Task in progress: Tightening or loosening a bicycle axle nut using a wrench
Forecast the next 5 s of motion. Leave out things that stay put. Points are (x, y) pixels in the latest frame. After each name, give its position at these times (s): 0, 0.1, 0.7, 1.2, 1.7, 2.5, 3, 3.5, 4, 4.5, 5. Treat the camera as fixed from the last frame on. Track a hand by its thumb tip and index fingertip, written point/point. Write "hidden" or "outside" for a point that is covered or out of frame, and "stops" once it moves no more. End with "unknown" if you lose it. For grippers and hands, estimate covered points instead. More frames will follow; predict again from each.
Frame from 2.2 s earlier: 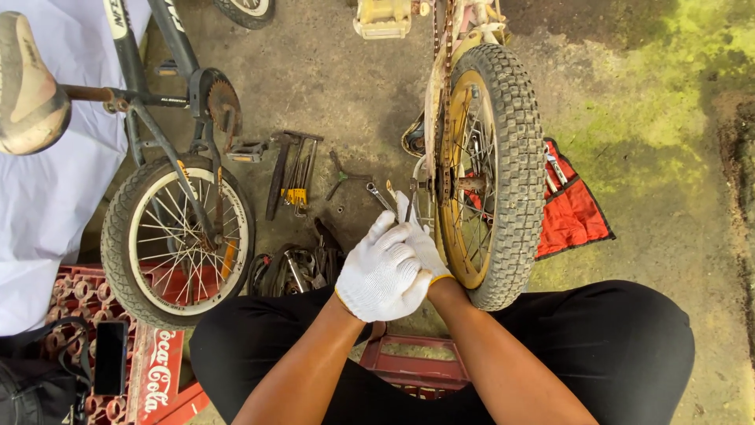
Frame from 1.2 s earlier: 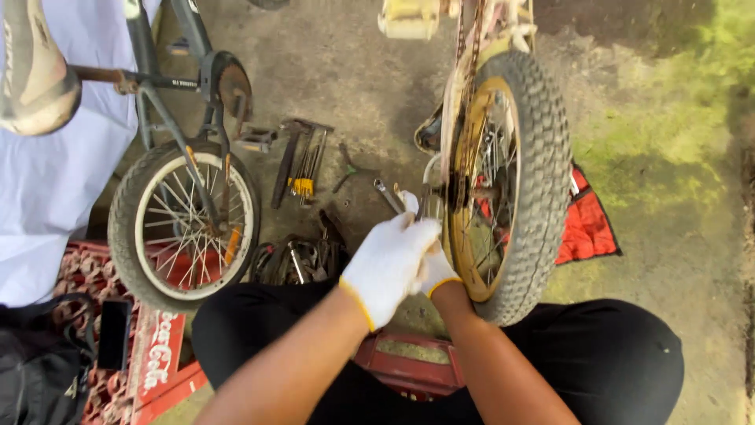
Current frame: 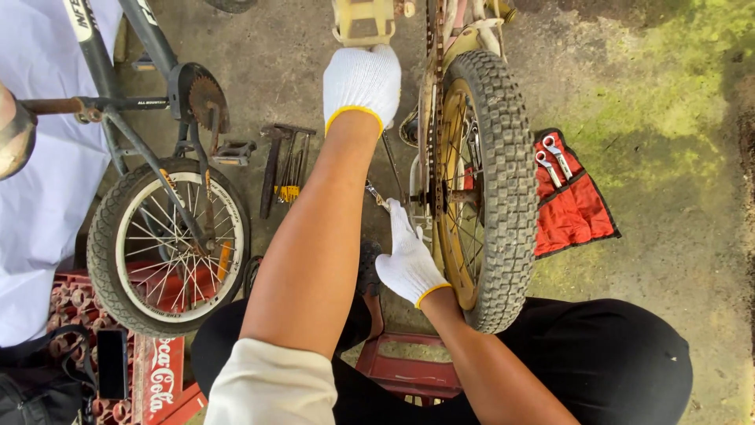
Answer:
dark rusty wrench: (390, 163) (394, 162) (403, 200) (402, 196) (401, 190) (386, 205) (341, 179) (372, 235) (393, 239) (394, 247) (375, 233)
left hand: (377, 56)/(388, 78) (377, 55)/(389, 75) (404, 147)/(397, 161) (414, 178)/(414, 185) (396, 159)/(394, 171) (380, 175)/(383, 185) (325, 156)/(284, 121) (368, 245)/(362, 232) (389, 275)/(381, 278) (395, 252)/(401, 245) (370, 238)/(381, 233)
right hand: (391, 258)/(390, 198) (391, 259)/(392, 199) (398, 258)/(395, 197) (386, 260)/(400, 203) (386, 257)/(394, 200) (386, 263)/(395, 208) (386, 263)/(394, 199) (372, 265)/(385, 213) (370, 253)/(385, 222) (374, 255)/(384, 201) (370, 255)/(380, 207)

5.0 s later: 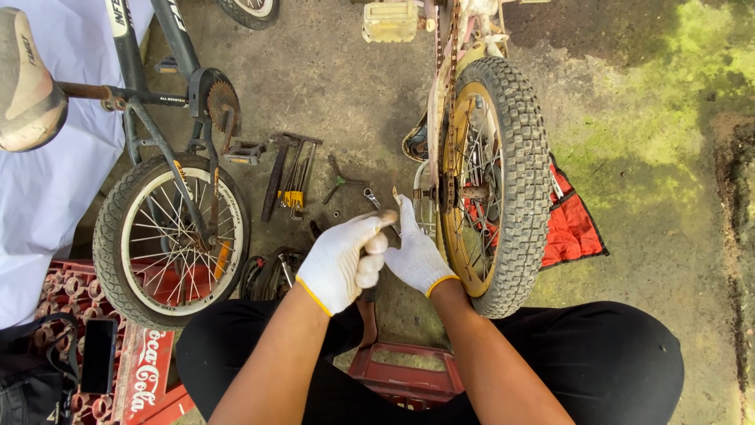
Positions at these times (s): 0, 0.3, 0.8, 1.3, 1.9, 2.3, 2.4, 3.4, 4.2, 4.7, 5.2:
dark rusty wrench: (387, 220) (394, 226) (398, 226) (404, 231) (408, 231) (411, 228) (413, 229) hidden (405, 175) (412, 206) (409, 199)
left hand: (383, 223)/(391, 221) (395, 253)/(401, 240) (398, 240)/(397, 218) (412, 238)/(407, 211) (416, 237)/(409, 206) (403, 231)/(420, 232) (400, 223)/(405, 249) (421, 248)/(435, 234) (421, 122)/(415, 126) (422, 175)/(412, 185) (401, 173)/(409, 167)
right hand: (377, 248)/(387, 204) (391, 252)/(405, 202) (395, 227)/(403, 197) (404, 242)/(393, 214) (405, 247)/(392, 214) (428, 277)/(417, 247) (430, 284)/(420, 254) (398, 247)/(394, 204) (400, 252)/(403, 204) (405, 253)/(406, 198) (400, 248)/(404, 195)

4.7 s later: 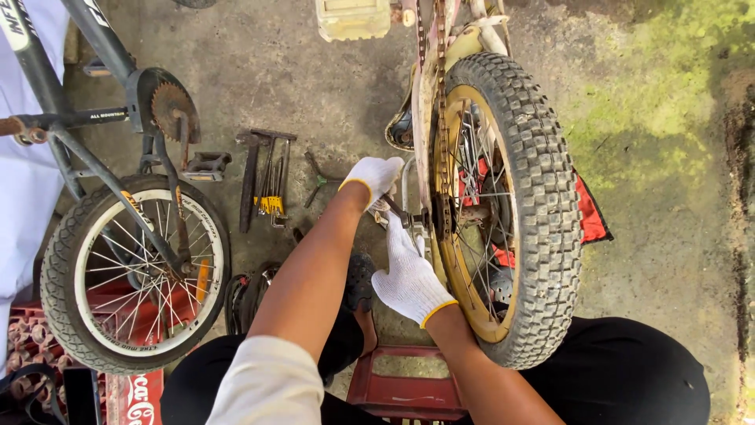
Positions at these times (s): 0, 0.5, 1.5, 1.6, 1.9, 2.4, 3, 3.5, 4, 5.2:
dark rusty wrench: (393, 205) (388, 205) (389, 203) (388, 203) (381, 199) (327, 154) (382, 251) (387, 248) (390, 261) hidden
left hand: (401, 171)/(392, 181) (375, 177)/(384, 169) (381, 195)/(384, 170) (387, 198)/(388, 179) (388, 195)/(385, 184) (326, 175)/(331, 155) (377, 268)/(383, 262) (392, 270)/(399, 268) (410, 313)/(391, 273) (372, 184)/(374, 212)
right hand: (387, 272)/(383, 209) (381, 268)/(380, 205) (378, 269)/(383, 207) (376, 269)/(382, 205) (377, 269)/(382, 208) (382, 269)/(379, 208) (378, 273)/(386, 212) (380, 273)/(386, 214) (378, 267)/(382, 209) (379, 281)/(371, 234)

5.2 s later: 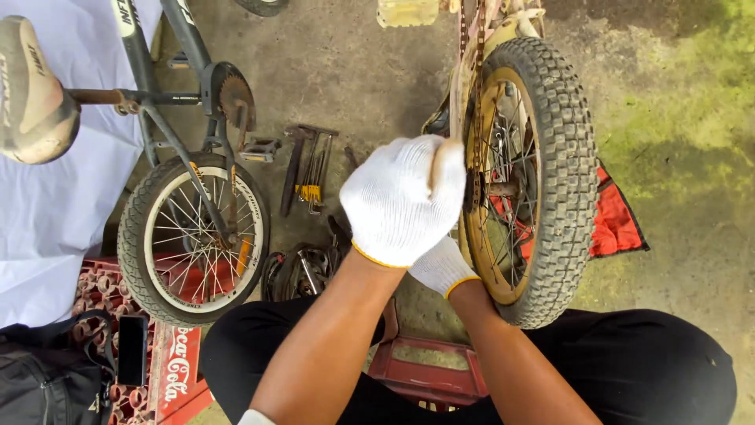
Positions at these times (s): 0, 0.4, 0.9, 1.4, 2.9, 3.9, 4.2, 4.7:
dark rusty wrench: hidden hidden (440, 170) (437, 184) (445, 201) (369, 138) (411, 230) (438, 246)
left hand: (447, 144)/(442, 174) (445, 158)/(451, 162) (432, 43)/(442, 82) (434, 136)/(430, 137) (435, 201)/(443, 200) (382, 164)/(387, 148) (411, 253)/(421, 254) (430, 270)/(441, 249)
right hand: (419, 271)/(415, 226) (424, 265)/(420, 227) (413, 265)/(429, 204) (425, 261)/(428, 205) (418, 275)/(434, 206) (415, 269)/(437, 206) (410, 258)/(429, 203) (437, 248)/(423, 221)

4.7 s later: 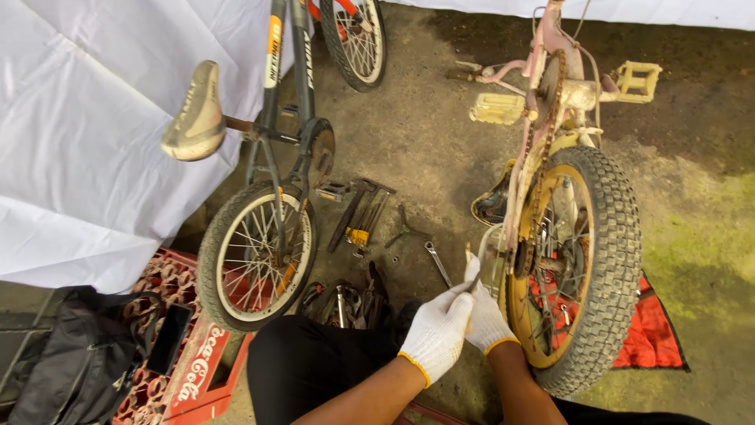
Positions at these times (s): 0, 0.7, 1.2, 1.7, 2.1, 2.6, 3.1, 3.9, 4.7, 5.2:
dark rusty wrench: (474, 281) (472, 284) (475, 285) (473, 286) (473, 287) (475, 286) (477, 283) (493, 265) (467, 270) (469, 266)
left hand: (465, 297)/(475, 285) (466, 302)/(471, 288) (477, 299)/(475, 288) (468, 310)/(470, 296) (470, 304)/(472, 283) (483, 303)/(477, 286) (481, 297)/(478, 292) (502, 301)/(505, 285) (486, 250)/(479, 270) (478, 243)/(477, 253)
right hand: (466, 297)/(457, 270) (449, 302)/(469, 257) (454, 299)/(457, 271) (469, 276)/(468, 288) (458, 292)/(465, 262) (463, 295)/(462, 303) (462, 313)/(466, 310) (451, 302)/(464, 263) (464, 309)/(476, 261) (461, 315)/(472, 267)

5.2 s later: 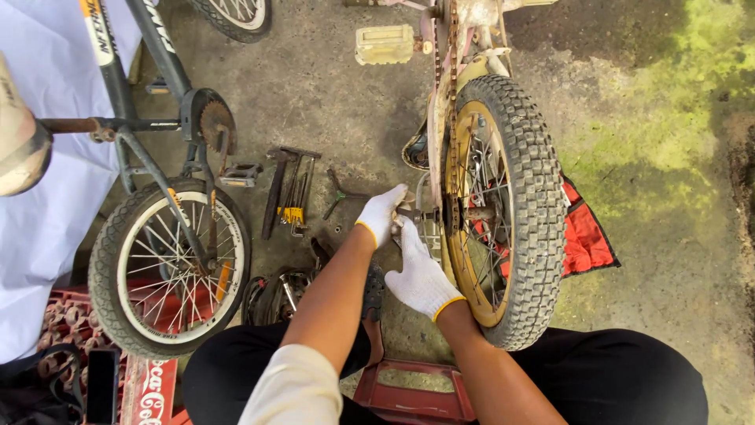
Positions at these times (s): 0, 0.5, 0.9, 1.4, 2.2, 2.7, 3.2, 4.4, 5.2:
dark rusty wrench: (405, 213) (349, 207) (376, 214) (392, 249) (396, 247) (412, 240) (412, 168) (410, 210) (423, 202)
left hand: (408, 187)/(410, 198) (352, 189)/(366, 198) (348, 238)/(358, 259) (399, 278)/(399, 267) (405, 261)/(396, 239) (422, 258)/(430, 263) (402, 132)/(405, 126) (421, 234)/(416, 200) (424, 217)/(417, 198)
right hand: (397, 273)/(401, 218) (395, 273)/(399, 216) (391, 270)/(398, 211) (393, 270)/(400, 208) (401, 283)/(408, 225) (389, 273)/(396, 214) (392, 278)/(399, 209) (386, 269)/(392, 232) (384, 267)/(393, 233)

